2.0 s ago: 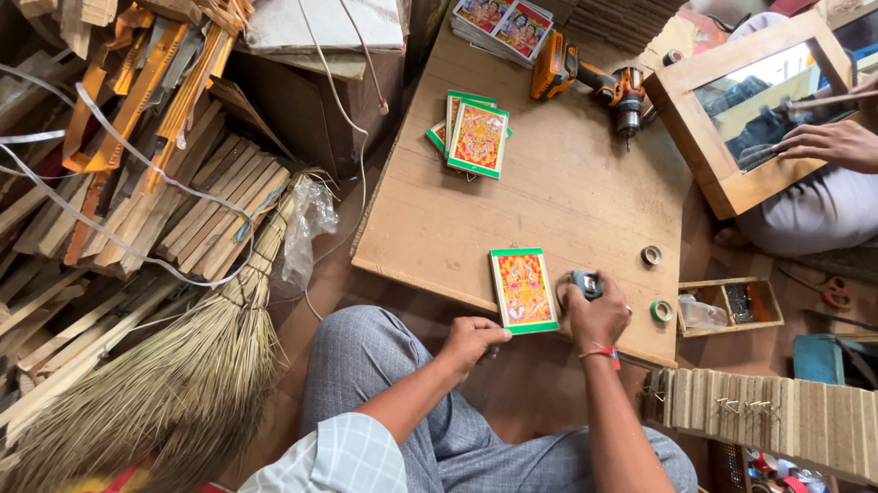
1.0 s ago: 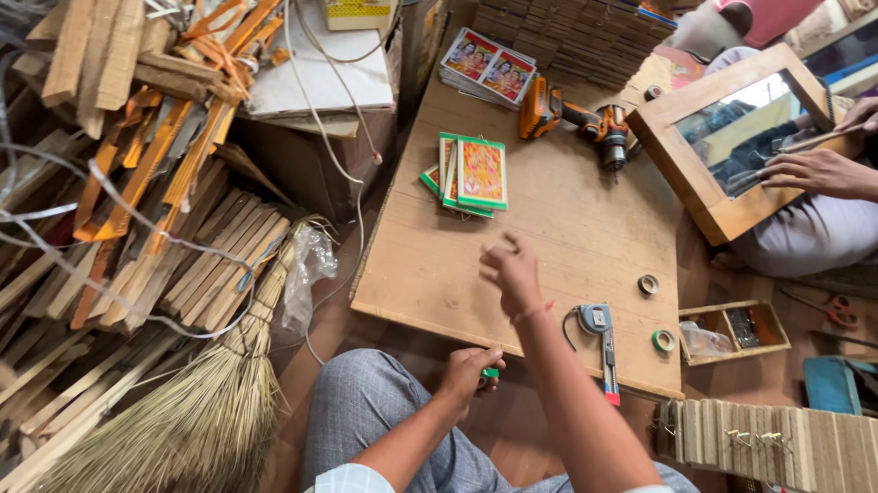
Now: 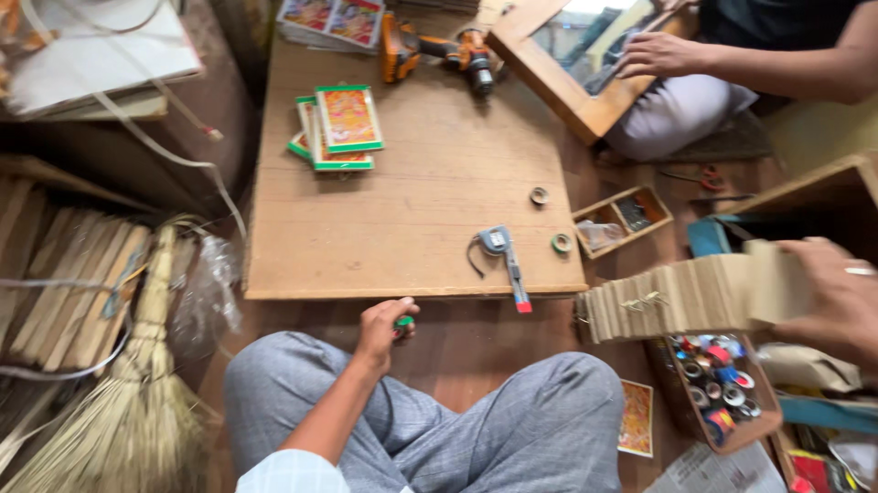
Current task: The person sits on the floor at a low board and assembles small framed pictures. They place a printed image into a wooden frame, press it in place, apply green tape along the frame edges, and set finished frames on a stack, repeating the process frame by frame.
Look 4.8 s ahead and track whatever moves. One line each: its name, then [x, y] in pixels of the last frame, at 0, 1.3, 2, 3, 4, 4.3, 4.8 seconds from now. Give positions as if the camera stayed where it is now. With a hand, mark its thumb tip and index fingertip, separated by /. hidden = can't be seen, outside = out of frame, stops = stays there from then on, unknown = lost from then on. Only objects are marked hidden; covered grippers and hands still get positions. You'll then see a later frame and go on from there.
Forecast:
small green tape roll: [403, 323] [417, 337] [387, 335] hidden hidden hidden hidden
small wooden backing board: [778, 283] [429, 272] [422, 273] [432, 274] stops
colorful printed picture: [635, 418] [635, 418] [625, 414] [478, 313] [436, 273] stops
left hand: [406, 302]/[413, 313] [420, 311]/[420, 321] [390, 305]/[391, 317] [396, 295]/[398, 299] [421, 311]/[419, 295] [418, 311]/[417, 293] [412, 309]/[406, 288]
right hand: [760, 329]/[782, 244] [454, 300]/[457, 290] [619, 422]/[649, 431] [491, 291]/[484, 277] [454, 272]/[463, 255] [460, 271]/[464, 259] [457, 272]/[462, 262]

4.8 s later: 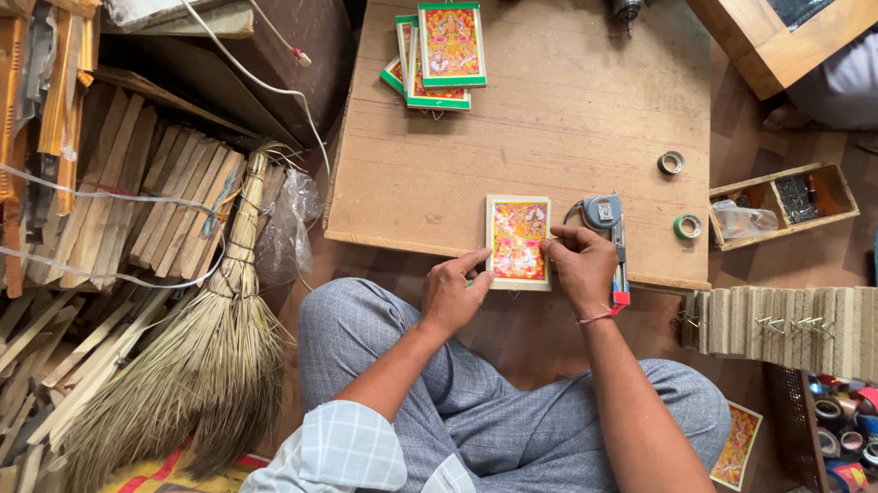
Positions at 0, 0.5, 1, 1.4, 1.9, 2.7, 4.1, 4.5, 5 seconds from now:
gray tape measure: [601, 212] [601, 212] [601, 212] [601, 212] [601, 212] [563, 212] [509, 224] stops
small green tape roll: hidden hidden hidden hidden hidden [478, 277] hidden hidden [486, 296]
left hand: [490, 274]/[487, 249] [491, 274]/[489, 248] [490, 275]/[490, 249] [490, 276]/[489, 248] [492, 276]/[494, 250] [496, 273]/[496, 250] [499, 270]/[497, 280] stops
right hand: [547, 240]/[555, 229] [545, 240]/[554, 231] [545, 242]/[552, 232] [543, 242]/[551, 231] [542, 241]/[554, 228] [551, 228]/[568, 189] [549, 272]/[547, 274] [548, 270]/[547, 273] [547, 285]/[556, 272]

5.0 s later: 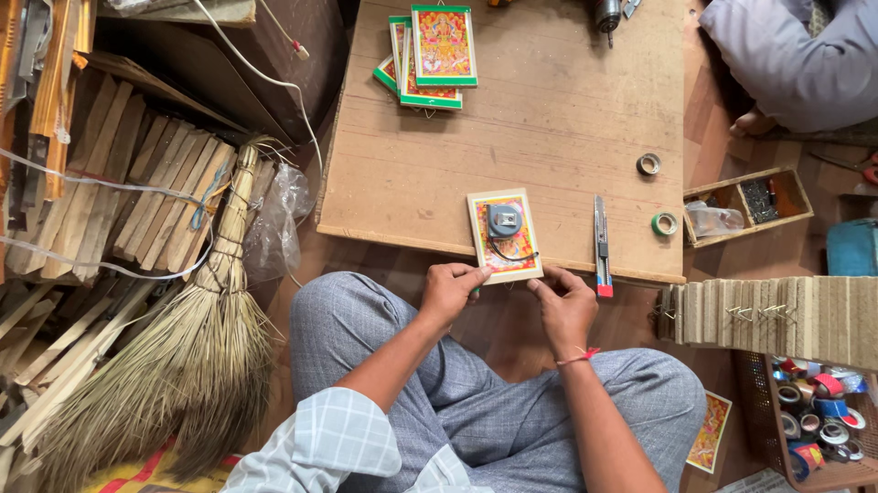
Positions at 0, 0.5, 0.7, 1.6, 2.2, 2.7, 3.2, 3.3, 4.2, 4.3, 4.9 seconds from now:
small green tape roll: [475, 292] [481, 286] [498, 288] [480, 295] hidden hidden hidden hidden hidden hidden hidden
red-tipped utility knife: [601, 246] [601, 246] [601, 246] [601, 246] [601, 246] [601, 246] [601, 246] [601, 246] [601, 246] [601, 246] [600, 228]
left hand: [486, 269]/[485, 278] [483, 287]/[489, 260] [501, 299]/[500, 260] [506, 295]/[482, 302] [494, 282]/[474, 287] [494, 279]/[483, 277] [492, 280]/[482, 278] [491, 280]/[482, 278] [492, 281]/[490, 288] [491, 282]/[490, 287] [495, 276]/[496, 281]
right hand: [533, 281]/[542, 268] [533, 295]/[533, 284] [521, 299]/[512, 285] [513, 292]/[512, 290] [547, 265]/[549, 267] [546, 263]/[548, 264] [541, 264]/[555, 253] [541, 264]/[552, 254] [508, 275]/[541, 263] [508, 273]/[541, 260] [589, 251]/[599, 250]

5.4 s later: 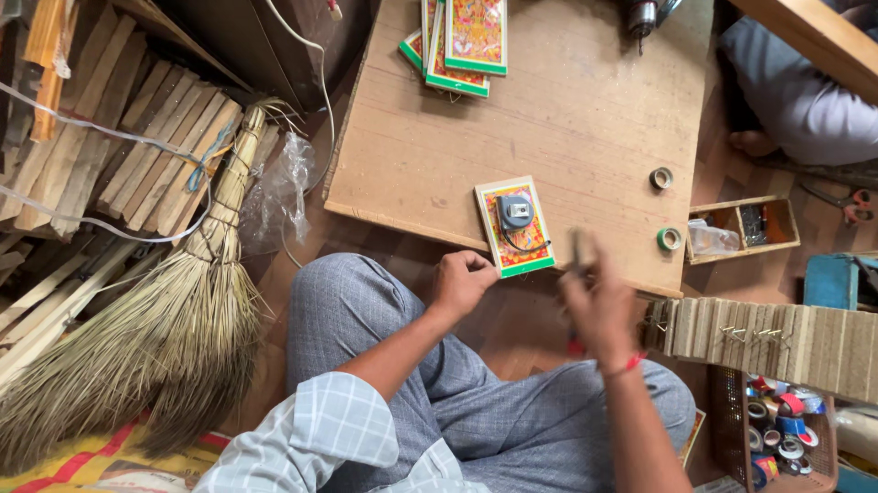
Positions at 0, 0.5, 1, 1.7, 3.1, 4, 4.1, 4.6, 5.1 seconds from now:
gray tape measure: [516, 211] [516, 211] [516, 211] [516, 211] [488, 257] [506, 222] stops
small green tape roll: hidden hidden hidden [454, 248] hidden [494, 293] [494, 296] [496, 299] [471, 293]
small wooden backing board: [514, 227] [514, 227] [514, 227] [511, 227] [496, 243] [502, 233] stops
colorful printed picture: [514, 227] [514, 227] [514, 227] [511, 227] [496, 243] [502, 233] stops
red-tipped utility knife: [576, 274] [512, 302] [558, 274] [600, 253] stops
left hand: [495, 270]/[489, 274] [493, 271]/[492, 272] [487, 254]/[484, 261] [453, 220]/[457, 221] [499, 263]/[477, 241] [498, 311]/[499, 265] [498, 314]/[503, 265] [501, 316]/[508, 276] [495, 295]/[471, 299]
right hand: [570, 277]/[586, 240] [512, 316]/[508, 278] [553, 285]/[558, 260] [510, 276]/[549, 217] [536, 277]/[543, 268] [523, 298]/[517, 285] [516, 304]/[506, 290] [510, 299]/[503, 291] [530, 281]/[534, 278]

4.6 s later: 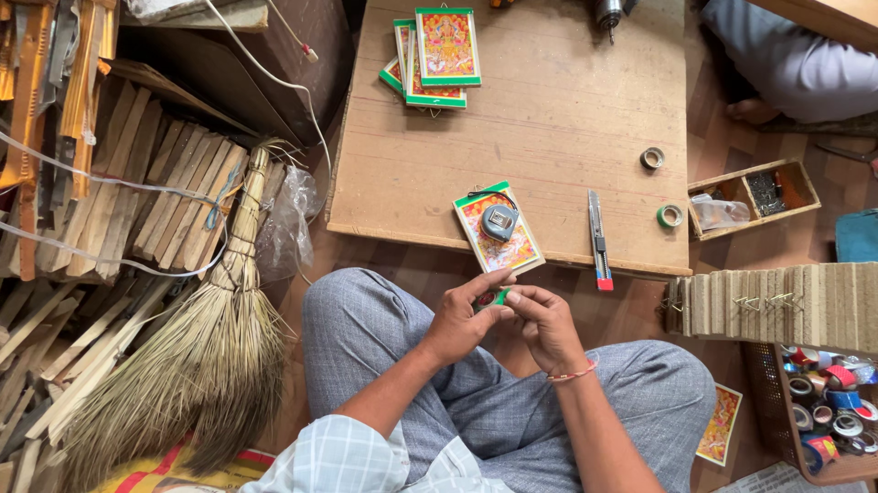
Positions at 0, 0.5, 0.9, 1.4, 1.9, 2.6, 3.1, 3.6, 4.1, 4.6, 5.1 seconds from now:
small green tape roll: [501, 297] [476, 294] hidden hidden hidden hidden hidden hidden hidden hidden hidden
red-tipped utility knife: [598, 241] [598, 241] [598, 241] [598, 241] [598, 241] [598, 241] [598, 241] [598, 241] [598, 241] [595, 224] [528, 280]
left hand: [506, 312]/[507, 272] [499, 293]/[476, 299] [494, 282]/[473, 286] [493, 283]/[486, 283] [494, 284]/[485, 284] [491, 284]/[485, 281] [489, 284]/[486, 284] [487, 282]/[487, 285] [488, 281]/[489, 284] [498, 264]/[499, 268] [500, 264]/[496, 264]
right hand: [517, 296]/[509, 289] [535, 277]/[540, 274] [546, 262]/[548, 263] [544, 261]/[547, 263] [543, 260]/[546, 261] [541, 261]/[553, 253] [543, 262]/[554, 254] [498, 276]/[543, 258] [546, 255]/[547, 257] [600, 229]/[621, 220] [532, 292]/[535, 255]

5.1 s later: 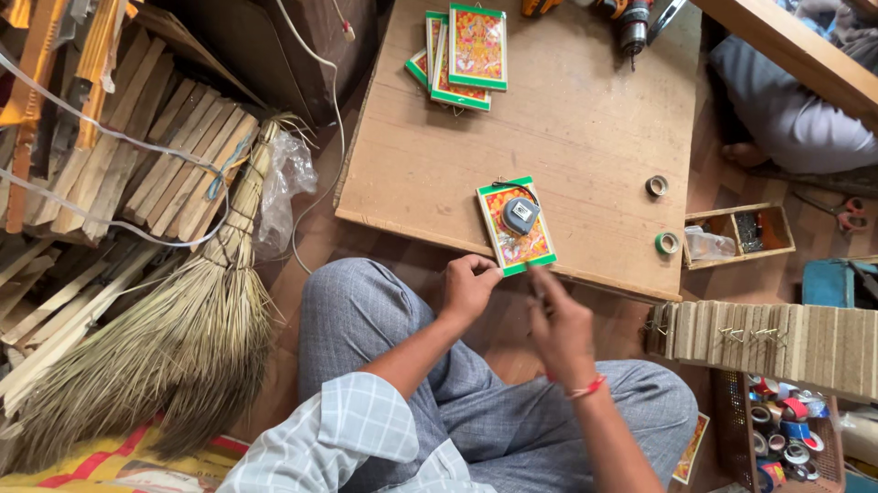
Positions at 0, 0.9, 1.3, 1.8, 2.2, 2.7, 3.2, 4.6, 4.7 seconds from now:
gray tape measure: [520, 215] [520, 215] [520, 215] [519, 216] [586, 211] stops
small green tape roll: hidden hidden [497, 291] [484, 293] [482, 282] [487, 288] [491, 293] [462, 279] [466, 283]
small wooden backing board: [516, 227] [516, 227] [516, 227] [516, 227] [516, 227] [526, 201] [470, 38] stops
colorful printed picture: [516, 227] [516, 227] [516, 227] [516, 227] [516, 227] [526, 199] [470, 36] stops
red-tipped utility knife: [536, 290] [511, 305] [596, 268] stops
left hand: [498, 270]/[493, 270] [495, 270]/[496, 269] [505, 276]/[503, 283] [500, 270]/[500, 274] [483, 258]/[490, 271] [489, 271]/[490, 278] [497, 277]/[496, 285] [471, 265]/[473, 272] [476, 266]/[476, 272]
right hand: [531, 302]/[538, 266] [512, 311]/[508, 275] [594, 263]/[608, 241] [509, 230]/[524, 193] [556, 217]/[583, 204] [508, 242]/[540, 214] [452, 182]/[482, 151] outside outside

